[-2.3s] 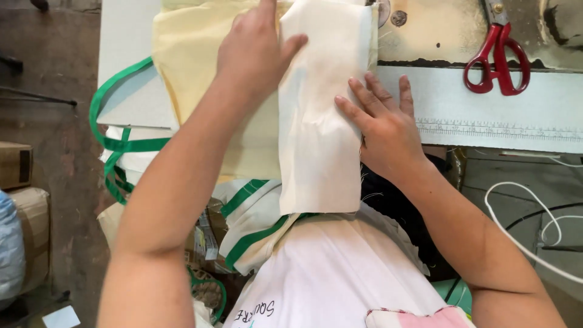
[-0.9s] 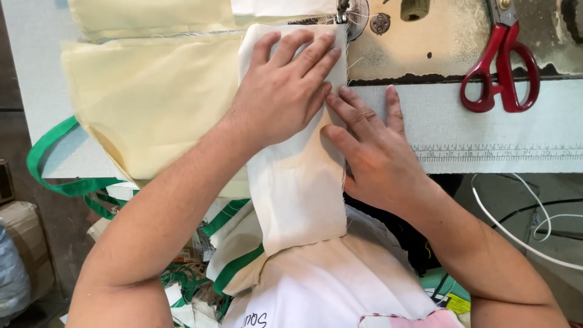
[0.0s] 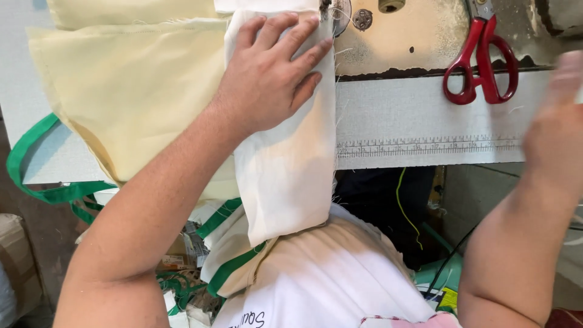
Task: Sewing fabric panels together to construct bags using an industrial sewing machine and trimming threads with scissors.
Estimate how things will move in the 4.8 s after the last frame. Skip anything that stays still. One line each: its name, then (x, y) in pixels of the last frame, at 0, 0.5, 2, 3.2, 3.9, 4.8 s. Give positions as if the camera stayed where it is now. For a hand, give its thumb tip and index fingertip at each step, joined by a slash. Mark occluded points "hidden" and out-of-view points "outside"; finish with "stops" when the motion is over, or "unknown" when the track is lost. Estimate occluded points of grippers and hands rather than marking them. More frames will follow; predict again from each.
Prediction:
yellow bag with green handles: (146, 100) (145, 90) (163, 129) (159, 120) (159, 152) (194, 114)
white fabric panel: (284, 137) (286, 127) (295, 137) (283, 112) (288, 128) (281, 97)
left hand: (318, 73)/(326, 40) (324, 58)/(332, 31) (322, 141)/(322, 113) (145, 94)/(106, 38) (145, 81)/(108, 54) (240, 51)/outside

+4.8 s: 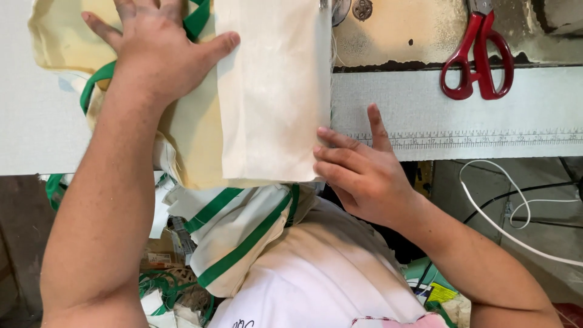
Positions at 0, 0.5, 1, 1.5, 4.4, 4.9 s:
yellow bag with green handles: (182, 100) (152, 98) (147, 90) (140, 61) hidden hidden
white fabric panel: (275, 87) (278, 90) (276, 73) (271, 42) outside outside
left hand: (232, 35)/outside (316, 149)/(301, 162) (301, 151)/(296, 161) (304, 126)/(300, 130) unknown
right hand: (319, 169)/(317, 171) (354, 140)/(352, 141) (333, 148)/(327, 153) (328, 122)/(321, 123) (324, 211)/(303, 191) (305, 219)/(283, 209)

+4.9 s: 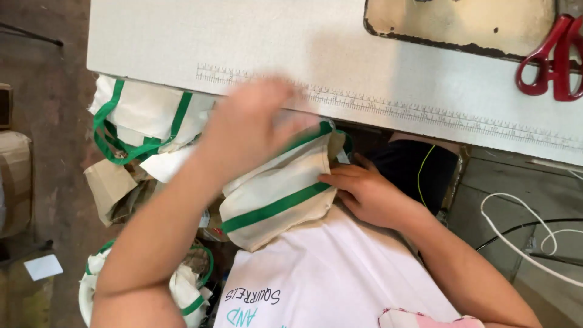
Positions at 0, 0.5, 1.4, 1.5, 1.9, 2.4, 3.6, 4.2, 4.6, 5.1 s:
yellow bag with green handles: (278, 187) (260, 182) (258, 79) (300, 89) (308, 57) (289, 51) (323, 83) (293, 78) stops
white fabric panel: (166, 166) (166, 166) (166, 166) (166, 166) (166, 166) (166, 166) hidden (176, 153) (163, 149) outside
left hand: (318, 125)/(299, 101) (259, 226)/(279, 214) unknown
right hand: (338, 193)/(319, 178) (334, 178)/(292, 149) (332, 137)/(331, 143) (351, 160)/(343, 160) (409, 135)/(419, 123) (399, 78)/(411, 47) (402, 58)/(415, 4) (299, 164)/(299, 158) (299, 171)/(297, 165) (225, 199)/(189, 117)

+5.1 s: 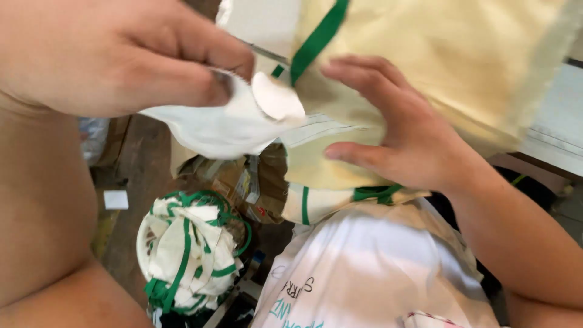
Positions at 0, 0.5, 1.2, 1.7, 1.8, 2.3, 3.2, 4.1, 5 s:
yellow bag with green handles: (437, 59) (437, 59) (437, 59) (437, 59) (437, 59) (437, 59) (437, 59) (437, 59) outside
white fabric panel: (228, 123) hidden (487, 85) (513, 59) (509, 54) (502, 82) (498, 59) (499, 50) (486, 67)
left hand: (226, 84)/(243, 114) (469, 254)/(443, 289) (453, 36)/(498, 22) outside outside outside outside outside (541, 46)/(565, 11)
right hand: (331, 159)/(324, 77) outside (496, 100)/(518, 96) (553, 67)/(539, 77) (545, 69)/(538, 70) (551, 77)/(541, 76) (537, 47)/(560, 28) (537, 55)/(576, 0) outside

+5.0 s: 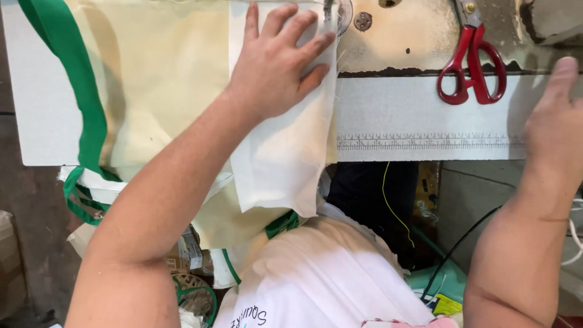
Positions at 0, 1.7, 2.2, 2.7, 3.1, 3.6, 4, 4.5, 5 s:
yellow bag with green handles: (169, 82) (163, 124) (168, 117) (214, 135) (194, 120) (193, 97) (189, 107) (185, 77) (192, 71)
white fabric panel: (281, 118) (280, 121) (286, 119) (294, 132) (311, 127) (294, 139) (289, 133) (284, 99) (286, 74)
left hand: (327, 69)/(329, 35) outside (28, 169)/(18, 184) (265, 98)/(227, 29) (323, 241)/(338, 146) (265, 217)/(267, 172) (318, 104)/(331, 76) (331, 117)/(329, 72) (339, 162)/(337, 105)
right hand: (565, 63)/(542, 123) (320, 183)/(316, 154) (347, 180)/(331, 175) (336, 206)/(333, 204) (375, 197)/(363, 197) (335, 214)/(338, 203) (330, 216)/(325, 205) (331, 187)/(325, 185) (339, 153)/(325, 149)

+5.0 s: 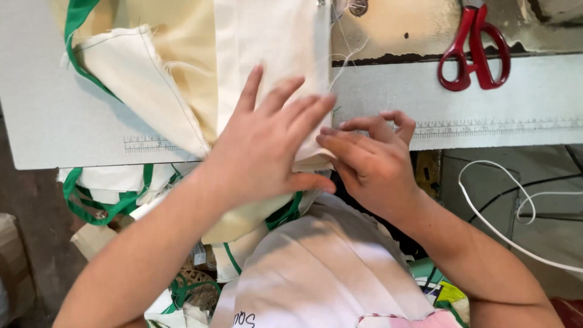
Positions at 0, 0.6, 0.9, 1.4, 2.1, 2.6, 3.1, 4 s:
yellow bag with green handles: (173, 64) (164, 83) (167, 81) (172, 64) (167, 39) (172, 61) (166, 43) (178, 22)
white fabric panel: (273, 64) (269, 76) (272, 78) (270, 63) (267, 44) (267, 59) (264, 42) (270, 29)
left hand: (332, 154)/(328, 94) (309, 132)/(315, 117) (315, 159)/(316, 135) (326, 112)/(322, 69) (315, 123)/(300, 103) (310, 125)/(300, 124) (318, 100)/(310, 62) (311, 57)/(302, 29)
right hand: (332, 144)/(317, 140) (379, 75)/(391, 38) (329, 165)/(338, 156) (316, 179)/(337, 160) (336, 86)/(329, 55) (320, 154)/(322, 131) (307, 161)/(313, 130) (306, 116)/(317, 80)

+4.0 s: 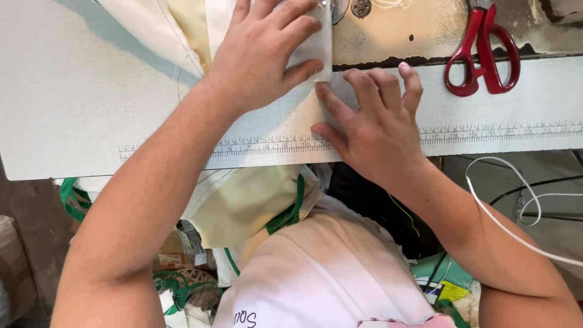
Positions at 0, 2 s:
left hand: (316, 61)/(307, 32) (162, 88)/(88, 42)
right hand: (312, 124)/(323, 85) (317, 195)/(310, 189)

